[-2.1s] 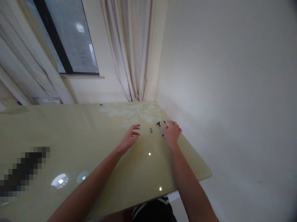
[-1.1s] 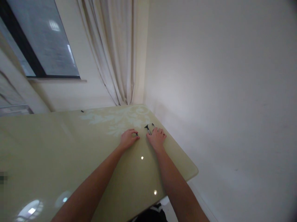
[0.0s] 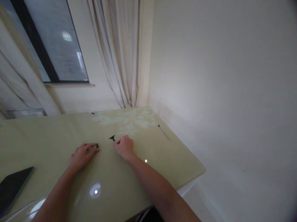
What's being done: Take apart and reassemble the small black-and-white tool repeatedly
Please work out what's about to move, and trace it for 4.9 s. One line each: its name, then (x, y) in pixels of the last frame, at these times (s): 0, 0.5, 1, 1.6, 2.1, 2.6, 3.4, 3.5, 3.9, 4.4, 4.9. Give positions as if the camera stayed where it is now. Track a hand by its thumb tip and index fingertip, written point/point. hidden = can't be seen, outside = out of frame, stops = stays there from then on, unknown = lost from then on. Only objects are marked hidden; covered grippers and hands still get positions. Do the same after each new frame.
black-and-white razor handle: (114, 141) (108, 147) (109, 147) (109, 147) (109, 147) (109, 147) (109, 145) (109, 146) (109, 141) (131, 141) (130, 150)
green razor cartridge: (112, 137) (105, 140) (106, 139) (106, 139) (106, 139) (106, 139) (108, 138) (108, 138) (108, 133) (129, 130) (121, 147)
white toothbrush: (164, 132) (164, 132) (163, 130) (128, 135) (120, 141) stops
left hand: (98, 147)/(97, 144) (98, 150)/(97, 147) (101, 146)/(97, 142) (112, 151)/(112, 147) (101, 148)/(99, 141) unknown
right hand: (116, 142)/(118, 145) (110, 138)/(114, 138) (164, 131)/(164, 129) (132, 139)/(129, 139) (119, 150)/(117, 149) (116, 151)/(115, 150) (126, 145)/(134, 148) (126, 145)/(134, 147) (125, 141)/(126, 147) (129, 138)/(124, 141) (126, 145)/(125, 155)

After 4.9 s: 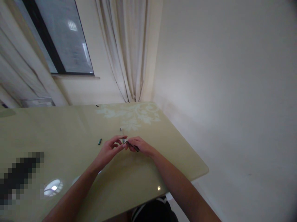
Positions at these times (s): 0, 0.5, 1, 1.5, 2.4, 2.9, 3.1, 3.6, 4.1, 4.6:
black-and-white razor handle: (132, 146) (132, 145) (141, 136) (157, 129) (144, 134) (137, 139) (136, 139) (135, 137) (132, 141) (132, 136)
green razor cartridge: (100, 142) (100, 142) (100, 142) (100, 142) (99, 141) (124, 138) (124, 138) (127, 138) (125, 142) (123, 137)
green razor cartridge: (123, 141) (123, 142) (121, 136) (144, 131) stops
left hand: (126, 144)/(127, 137) (124, 145)/(127, 137) (123, 138)/(123, 131) (144, 134)/(144, 129) (101, 144)/(100, 138) (127, 142)/(125, 134) (126, 143)/(124, 135) (124, 138)/(124, 134) (126, 141)/(127, 147) (125, 142)/(126, 135)
right hand: (128, 140)/(126, 149) (128, 141)/(129, 149) (140, 126)/(138, 137) (158, 119)/(154, 127) (143, 126)/(139, 133) (129, 137)/(127, 139) (127, 140)/(126, 140) (127, 142)/(128, 141) (128, 146)/(128, 143) (131, 139)/(128, 139)

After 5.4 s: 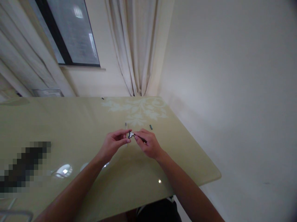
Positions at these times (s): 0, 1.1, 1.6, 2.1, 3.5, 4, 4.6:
black-and-white razor handle: (138, 137) (139, 134) (161, 127) (159, 125) (161, 129) stops
green razor cartridge: (129, 135) (128, 132) (158, 118) (156, 122) stops
green razor cartridge: (151, 127) (151, 127) (151, 127) (151, 127) (150, 126) (132, 137) (133, 132)
white toothbrush: (127, 127) (127, 127) (127, 127) (130, 138) (171, 120) (166, 122) (150, 133)
left hand: (131, 140)/(131, 131) (129, 137)/(129, 129) (132, 141)/(124, 142) (126, 140)/(122, 147) (152, 129)/(151, 126) (134, 138)/(134, 132) (135, 134)/(134, 129)
right hand: (135, 137)/(131, 136) (134, 135)/(132, 134) (159, 122)/(157, 123) (158, 124)/(158, 126) (162, 118)/(158, 123) (153, 120)/(152, 125) (137, 133)/(136, 133)

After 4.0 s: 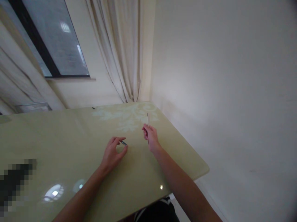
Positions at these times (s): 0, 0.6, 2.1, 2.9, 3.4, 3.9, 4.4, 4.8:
green razor cartridge: (123, 143) (124, 138) (128, 141) (120, 136) stops
white toothbrush: (148, 125) (128, 136) (130, 134) (127, 135) (121, 141) (121, 144) (122, 141) (121, 145)
left hand: (127, 144)/(127, 138) (127, 140)/(125, 135) (131, 145)/(128, 135) (124, 140)/(121, 133) stops
right hand: (144, 124)/(143, 130) (128, 139)/(128, 139) (129, 138)/(130, 137) (134, 131)/(129, 136) (129, 139)/(127, 142) (129, 139)/(128, 141) stops

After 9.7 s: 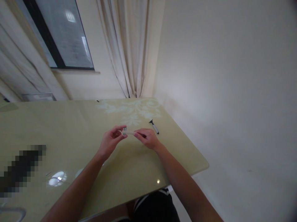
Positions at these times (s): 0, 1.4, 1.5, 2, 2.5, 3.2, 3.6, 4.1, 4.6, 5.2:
white toothbrush: (134, 134) (134, 131) (131, 135) (132, 132) (134, 130) (136, 127) (136, 128) (134, 131) (132, 134) (138, 127)

